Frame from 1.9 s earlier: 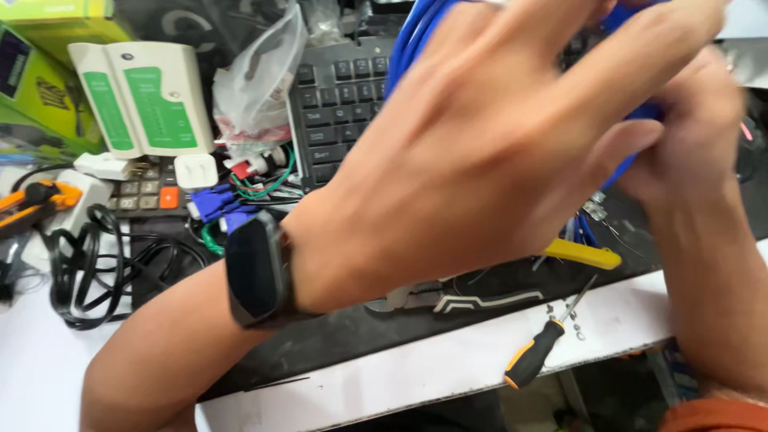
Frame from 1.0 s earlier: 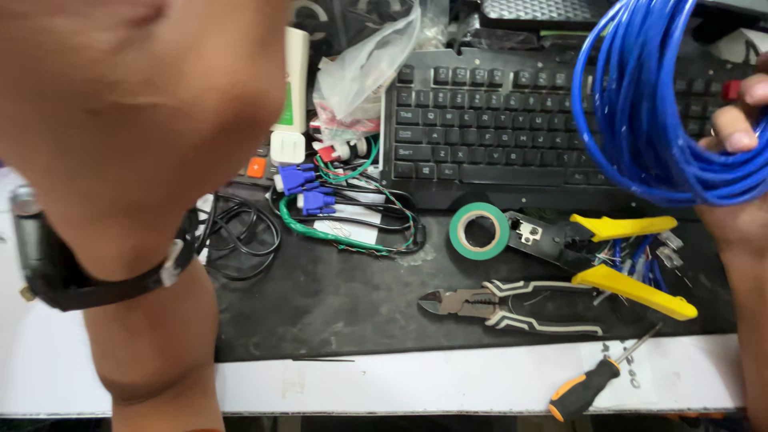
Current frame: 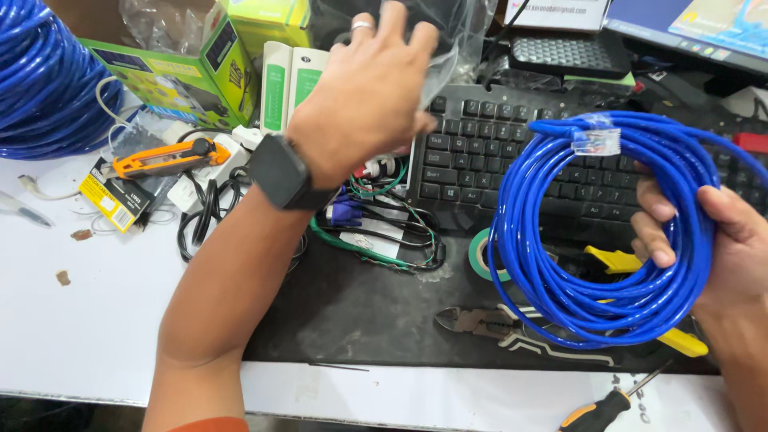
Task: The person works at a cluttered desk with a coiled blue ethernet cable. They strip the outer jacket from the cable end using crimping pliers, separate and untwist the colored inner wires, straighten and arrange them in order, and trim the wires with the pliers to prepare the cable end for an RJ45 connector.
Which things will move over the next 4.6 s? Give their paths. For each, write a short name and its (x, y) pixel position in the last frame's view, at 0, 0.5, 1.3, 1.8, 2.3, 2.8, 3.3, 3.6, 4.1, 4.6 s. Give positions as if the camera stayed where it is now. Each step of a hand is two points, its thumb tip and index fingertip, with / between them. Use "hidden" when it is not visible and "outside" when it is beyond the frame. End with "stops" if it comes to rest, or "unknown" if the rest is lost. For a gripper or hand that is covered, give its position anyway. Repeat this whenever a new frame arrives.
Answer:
coiled blue ethernet cable: (624, 288) (642, 295) (637, 291) (628, 279) (588, 308) (545, 329) (479, 310) (505, 300) (505, 300) (483, 320)
yellow-handled crimping pliers: (618, 270) (618, 270) (618, 270) (618, 270) (618, 270) (618, 270) (605, 269) (609, 271) (633, 263) (698, 251)
clear plastic bag: (438, 60) (441, 48) (440, 52) (404, 81) (400, 99) stops
left hand: (425, 119)/(427, 54) (413, 19)/(409, 30) (395, 42)/(401, 24) (349, 76)/outside (576, 188)/(624, 120) (556, 223)/(586, 187) (463, 190)/(462, 166) (484, 163)/(478, 121) (580, 307)/(595, 247) (526, 172)/(529, 155)
right hand: (719, 192)/(647, 178) (730, 200)/(657, 178) (728, 193)/(665, 175) (721, 183)/(661, 174) (664, 218)/(606, 193) (603, 255)/(566, 207) (621, 313)/(615, 256) (636, 343)/(618, 247) (635, 318)/(611, 231) (727, 315)/(660, 241)

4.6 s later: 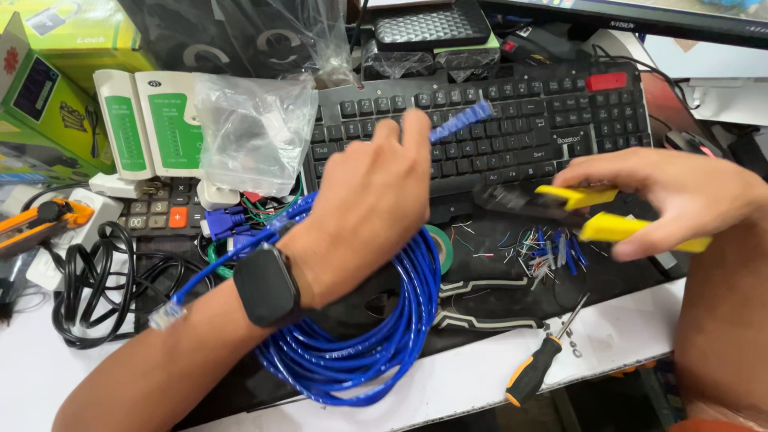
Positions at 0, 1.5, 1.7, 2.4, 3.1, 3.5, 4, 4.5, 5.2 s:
coiled blue ethernet cable: (390, 336) (380, 317) (389, 318) (402, 321) (402, 317) (403, 313) stops
yellow-handled crimping pliers: (570, 212) (485, 162) (479, 170) (470, 178) (468, 184) (471, 186) (469, 186) (472, 189) (467, 210)
left hand: (407, 167)/(405, 149) (456, 177)/(456, 159) (453, 186)/(456, 168) (449, 188)/(462, 173) (451, 192)/(459, 181) (453, 195)/(458, 184) (452, 192)/(454, 186) (434, 199)/(449, 184) (454, 232)/(468, 190)
right hand: (617, 257)/(554, 199) (478, 236)/(494, 135) (478, 242)/(493, 140) (468, 246)/(490, 144) (476, 245)/(482, 149) (479, 246)/(483, 155) (485, 230)/(489, 152) (493, 231)/(498, 143) (494, 226)/(493, 159)

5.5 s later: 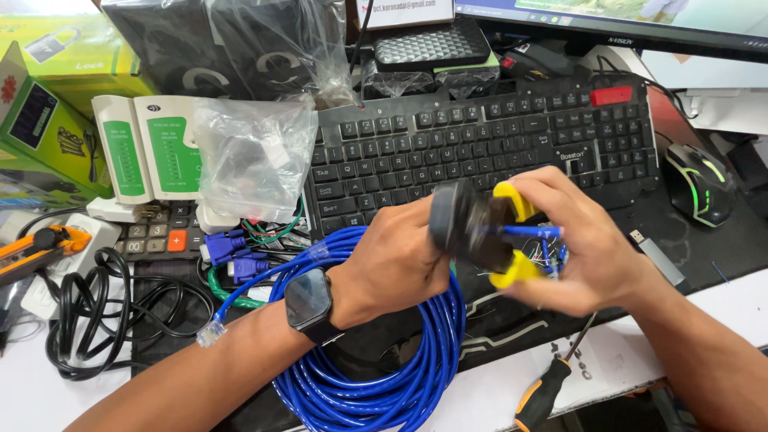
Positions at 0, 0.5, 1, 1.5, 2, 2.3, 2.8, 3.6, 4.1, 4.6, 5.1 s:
coiled blue ethernet cable: (424, 358) (424, 356) (421, 359) (421, 366) (375, 360) (373, 357) (375, 364) (388, 359) (396, 366) stops
yellow-handled crimping pliers: (490, 238) (511, 262) (507, 260) (537, 256) (504, 268) (505, 268) (514, 271) stops
left hand: (467, 256)/(479, 230) (442, 177)/(446, 154) (449, 180)/(455, 162) (472, 266)/(477, 247) (436, 253)/(434, 240) (421, 242)/(424, 229) (447, 243)/(446, 236) (452, 264)/(474, 262) (482, 280)/(479, 280) (476, 233)/(478, 232) (482, 247)/(489, 249)
right hand: (512, 281)/(509, 190) (549, 300)/(501, 211) (559, 291)/(498, 216) (571, 300)/(520, 227) (542, 314)/(506, 230) (543, 311)/(509, 230) (503, 255)/(497, 228) (518, 222)/(511, 234) (501, 220)/(501, 240) (513, 252)/(521, 235) (501, 233)/(498, 226)

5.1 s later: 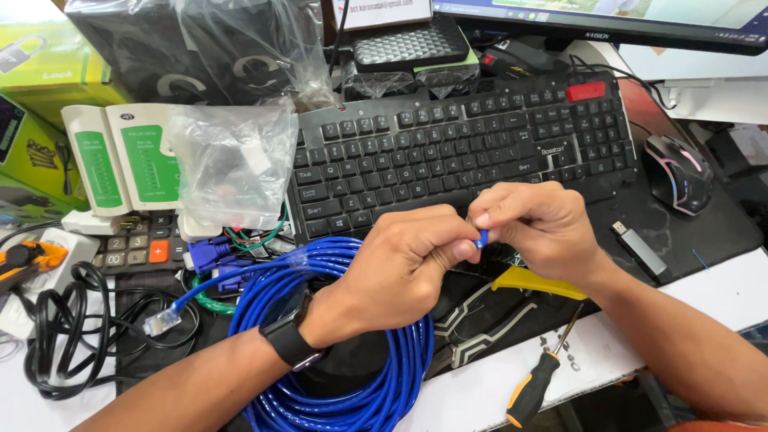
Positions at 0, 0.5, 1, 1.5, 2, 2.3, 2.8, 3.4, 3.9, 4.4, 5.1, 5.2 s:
left hand: (467, 246)/(474, 247) (470, 246)/(475, 245) (463, 251)/(477, 247) (459, 239)/(471, 235) (480, 312)/(446, 286) (492, 302)/(452, 285) (492, 278)/(450, 262) (472, 291)/(446, 277) (503, 284)/(470, 247) (476, 245)/(488, 228) (470, 237)/(489, 221) (464, 232)/(485, 210)
right hand: (486, 230)/(483, 224) (499, 239)/(499, 237) (490, 217)/(489, 235) (482, 218)/(478, 217) (464, 278)/(475, 273) (460, 271)/(476, 273) (465, 254)/(482, 232) (456, 287)/(492, 272) (464, 259)/(506, 235) (519, 177)/(527, 195) (546, 227)/(531, 214) (550, 222)/(537, 208)

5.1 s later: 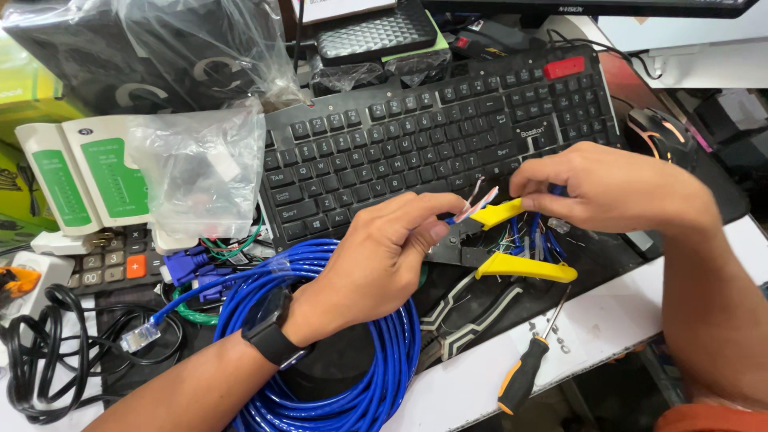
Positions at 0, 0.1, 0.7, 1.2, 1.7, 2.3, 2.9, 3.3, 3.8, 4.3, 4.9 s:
coiled blue ethernet cable: (378, 374) (379, 372) (371, 366) (368, 360) stops
left hand: (442, 227)/(460, 208) (435, 222)/(454, 198) (427, 220)/(433, 206) (426, 217)/(435, 193) (422, 219)/(434, 189) (418, 216)/(430, 190) (420, 217)/(436, 178) (423, 218)/(431, 190) (421, 215)/(427, 194) (455, 259)/(440, 231) (452, 263)/(425, 232)
right hand: (524, 209)/(509, 197) (527, 204)/(514, 191) (475, 222)/(464, 154) (471, 215)/(474, 151) (475, 207)/(480, 153) (471, 213)/(482, 186) (475, 230)/(468, 203) (473, 200)/(477, 169) (461, 227)/(468, 218) (480, 221)/(455, 204) (493, 243)/(469, 227)

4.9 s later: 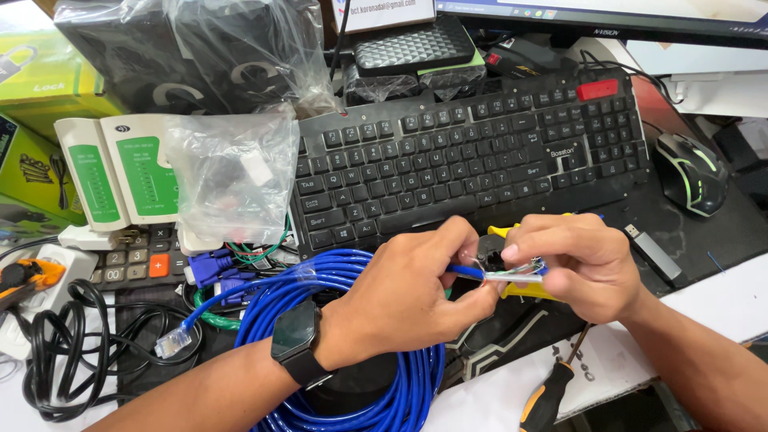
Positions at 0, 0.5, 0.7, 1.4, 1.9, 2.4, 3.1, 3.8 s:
yellow-handled crimping pliers: (510, 266) (510, 266) (510, 266) (506, 267) (509, 263) (571, 182) (594, 207) (591, 185)
left hand: (497, 291)/(469, 257) (487, 278)/(495, 244) (486, 271)/(488, 247) (470, 252)/(464, 233) (474, 250)/(460, 225) (480, 248)/(470, 225) (498, 275)/(484, 262) (466, 229)/(473, 212)
right hand: (538, 272)/(512, 254) (507, 252)/(499, 246) (496, 257)/(488, 248) (504, 319)/(480, 226) (517, 300)/(500, 221) (542, 253)/(541, 156) (586, 304)/(535, 197) (638, 266)/(566, 213)

